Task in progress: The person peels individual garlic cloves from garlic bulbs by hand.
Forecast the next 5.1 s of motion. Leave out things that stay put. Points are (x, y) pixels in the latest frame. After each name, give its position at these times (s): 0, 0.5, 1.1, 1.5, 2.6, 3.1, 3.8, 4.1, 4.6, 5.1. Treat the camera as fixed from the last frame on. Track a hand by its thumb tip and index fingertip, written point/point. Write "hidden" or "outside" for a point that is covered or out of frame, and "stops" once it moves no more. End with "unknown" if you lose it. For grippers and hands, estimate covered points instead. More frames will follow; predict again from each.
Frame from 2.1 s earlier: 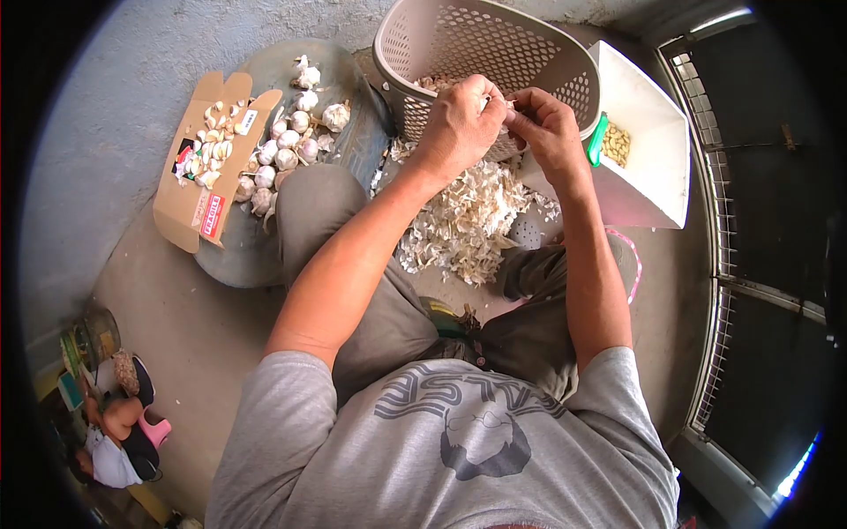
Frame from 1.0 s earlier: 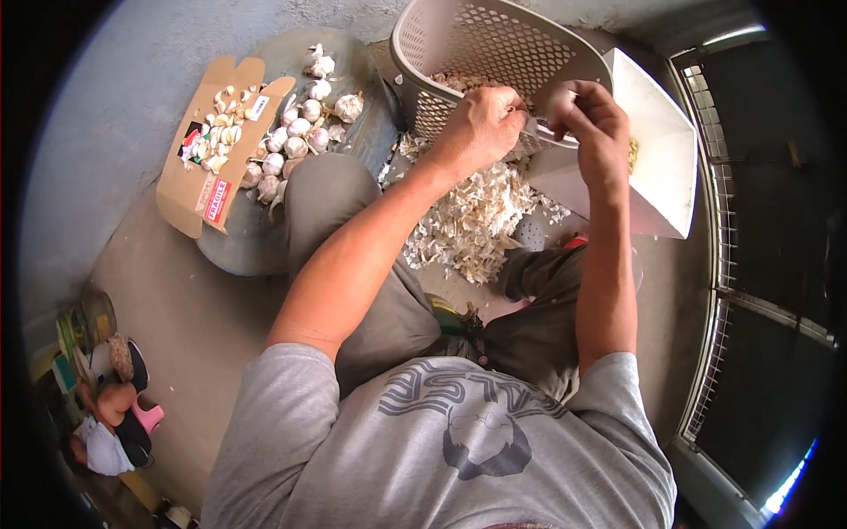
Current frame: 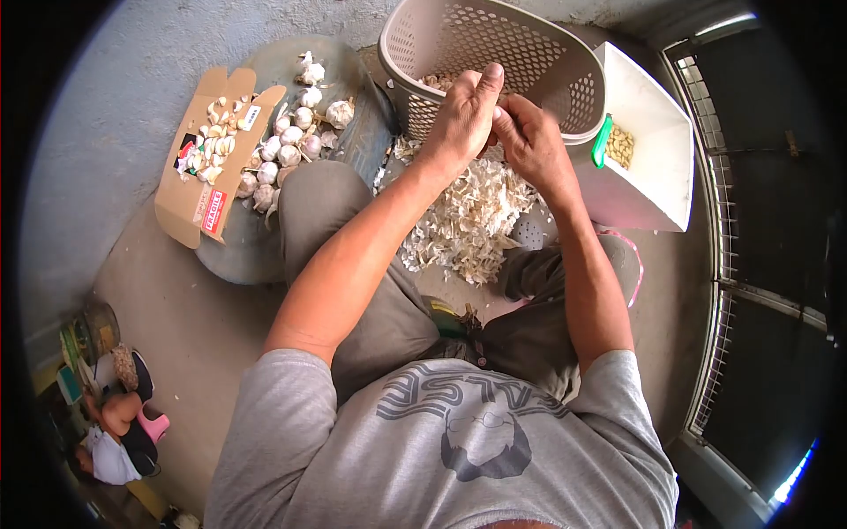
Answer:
garlic bulb: (495, 116) (490, 119) (481, 100) (498, 105) (502, 112) (499, 105) (471, 106) (499, 119) (501, 113) (484, 115)
left hand: (492, 67)/(495, 98) (488, 71)/(485, 109) (470, 57)/(479, 96) (487, 72)/(500, 94) (504, 74)/(502, 101) (496, 74)/(507, 104) (457, 63)/(478, 88) (498, 74)/(502, 103) (506, 91)/(505, 110) (495, 80)/(498, 100)
right hand: (489, 108)/(493, 120) (497, 94)/(498, 113) (499, 111)/(494, 121) (490, 118)/(504, 102) (517, 96)/(500, 110) (497, 102)/(511, 107) (473, 129)/(487, 102) (496, 112)/(505, 100) (519, 101)/(510, 95) (570, 111)/(545, 103)

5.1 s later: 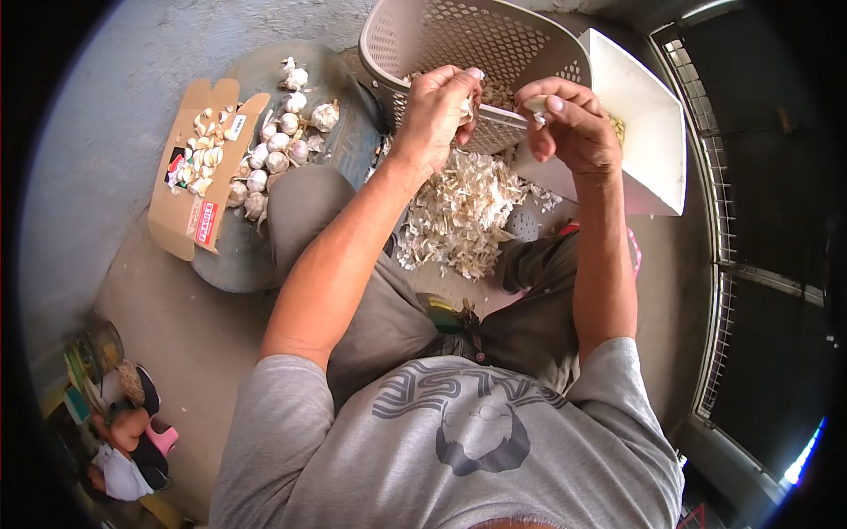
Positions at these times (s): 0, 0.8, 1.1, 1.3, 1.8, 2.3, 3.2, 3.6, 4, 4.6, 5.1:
garlic bulb: (466, 108) (487, 101) (473, 98) (487, 103) (467, 102) (452, 83) (480, 104) (470, 106) (465, 95) (492, 111) (474, 110)
left hand: (474, 72)/(479, 93) (474, 77)/(489, 96) (452, 62)/(476, 94) (480, 66)/(487, 95) (455, 66)/(473, 87) (443, 60)/(464, 82) (490, 80)/(489, 91) (476, 85)/(475, 96) (475, 78)/(475, 89) (500, 92)/(502, 113) (476, 68)/(486, 88)
right hand: (552, 99)/(526, 92) (472, 106)/(487, 88) (481, 86)/(488, 87) (492, 78)/(487, 90) (470, 83)/(477, 91) (464, 103)/(465, 90) (488, 98)/(495, 56) (481, 111)/(498, 68) (471, 114)/(483, 103) (531, 82)/(536, 60) (503, 165)/(493, 147)

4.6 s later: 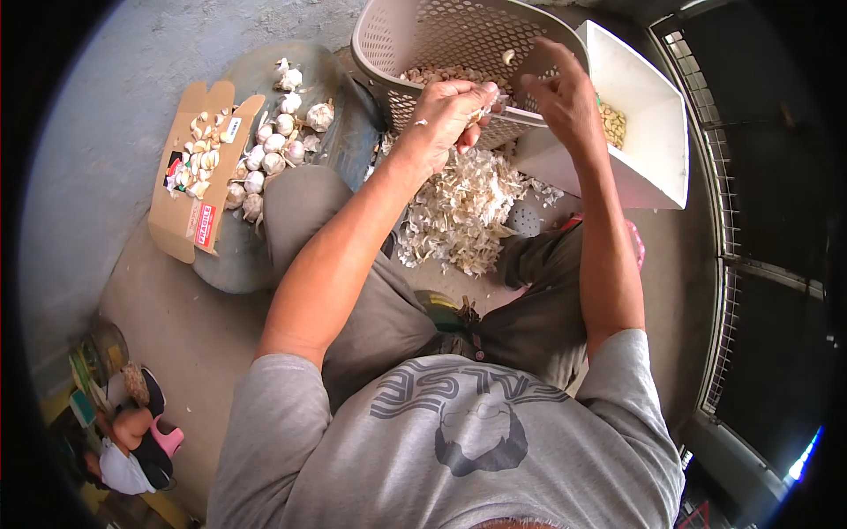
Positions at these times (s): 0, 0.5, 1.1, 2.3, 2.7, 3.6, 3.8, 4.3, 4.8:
garlic bulb: (484, 106) (467, 105) (475, 101) (448, 110) (450, 87) (483, 102) (479, 101) (485, 105) (494, 94)
left hand: (492, 86)/(495, 107) (467, 62)/(478, 83) (466, 68)/(475, 99) (422, 71)/(438, 91) (447, 56)/(459, 84) (487, 74)/(488, 98) (493, 84)/(479, 104) (490, 73)/(494, 100) (497, 76)/(483, 83)
right hand: (524, 74)/(529, 52) (498, 160)/(487, 142) (475, 106)/(483, 90) (450, 66)/(458, 72) (462, 157)/(452, 153) (480, 104)/(487, 94) (481, 111)/(498, 85) (496, 106)/(497, 95) (496, 74)/(496, 94)

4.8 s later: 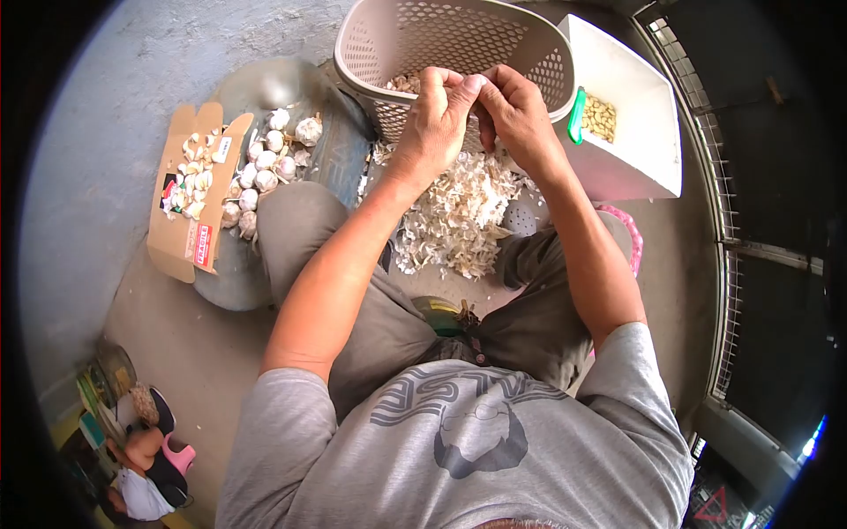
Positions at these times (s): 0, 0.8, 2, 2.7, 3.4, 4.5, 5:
garlic bulb: (475, 98) (436, 103) (451, 92) (454, 105) (451, 98) (522, 58) (496, 42)
left hand: (476, 79)/(464, 88) (420, 76)/(442, 95) (441, 79)/(449, 93) (445, 80)/(462, 91) (446, 79)/(454, 96) (472, 21)/(472, 26) (496, 45)/(496, 47)
right hand: (476, 77)/(478, 98) (434, 84)/(453, 90) (446, 105)/(467, 98) (466, 107)/(470, 94) (450, 104)/(463, 101) (517, 37)/(514, 55) (508, 31)/(484, 32)

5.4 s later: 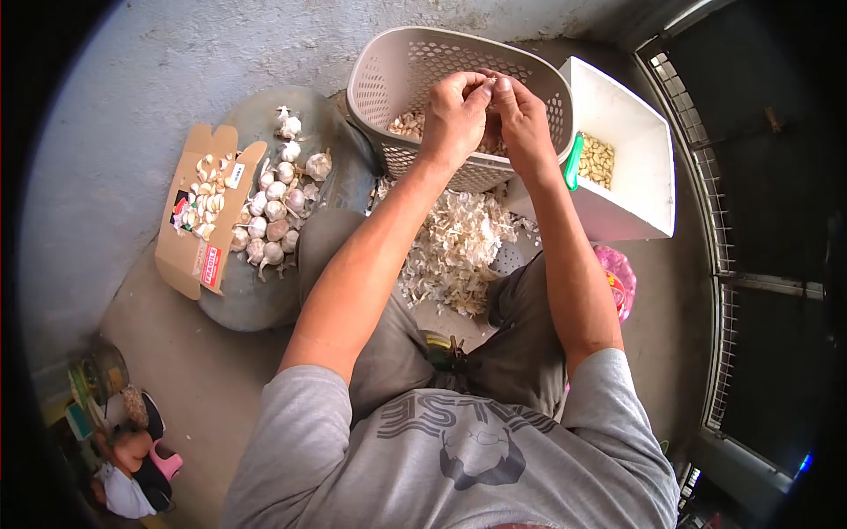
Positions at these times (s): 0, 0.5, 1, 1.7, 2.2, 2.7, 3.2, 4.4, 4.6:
garlic bulb: (490, 87) (479, 102) (478, 108) (467, 112) (466, 108) (501, 104) (501, 106) (517, 116) (504, 116)
left hand: (489, 85)/(488, 86) (473, 67)/(488, 95) (461, 62)/(485, 97) (455, 75)/(473, 104) (444, 64)/(473, 90) (491, 89)/(494, 100) (492, 95)/(495, 105) (516, 127)/(506, 138) (505, 118)/(505, 120)
right hand: (497, 81)/(480, 80) (481, 93)/(477, 99) (483, 89)/(479, 93) (469, 91)/(476, 93) (485, 96)/(483, 76) (494, 104)/(503, 79) (488, 106)/(497, 106) (522, 116)/(510, 99) (505, 115)/(500, 103)

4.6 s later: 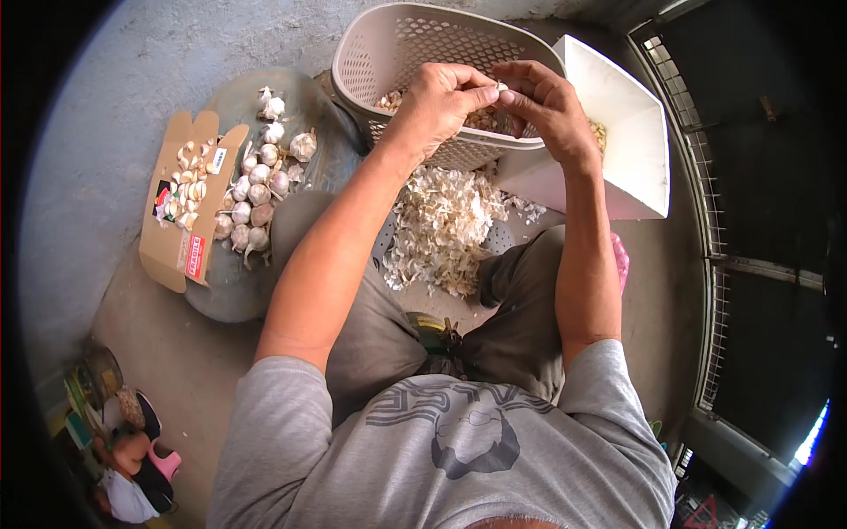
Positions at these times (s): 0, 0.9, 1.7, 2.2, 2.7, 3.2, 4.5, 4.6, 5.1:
garlic bulb: (500, 89) (482, 78) (480, 70) (486, 74) (488, 95) (489, 84) (490, 86) (484, 87) (494, 84)
left hand: (501, 90)/(501, 93) (482, 76)/(480, 71) (471, 63)/(480, 67) (474, 67)/(479, 66) (482, 82)/(483, 89) (484, 76)/(489, 83) (489, 112)/(474, 100) (492, 102)/(480, 84) (500, 86)/(487, 85)
right hand: (501, 87)/(495, 75) (499, 78)/(505, 78) (477, 75)/(482, 71) (477, 76)/(482, 76) (479, 101)/(487, 93) (495, 87)/(492, 90) (500, 81)/(492, 80) (502, 79)/(491, 79) (511, 73)/(500, 90)

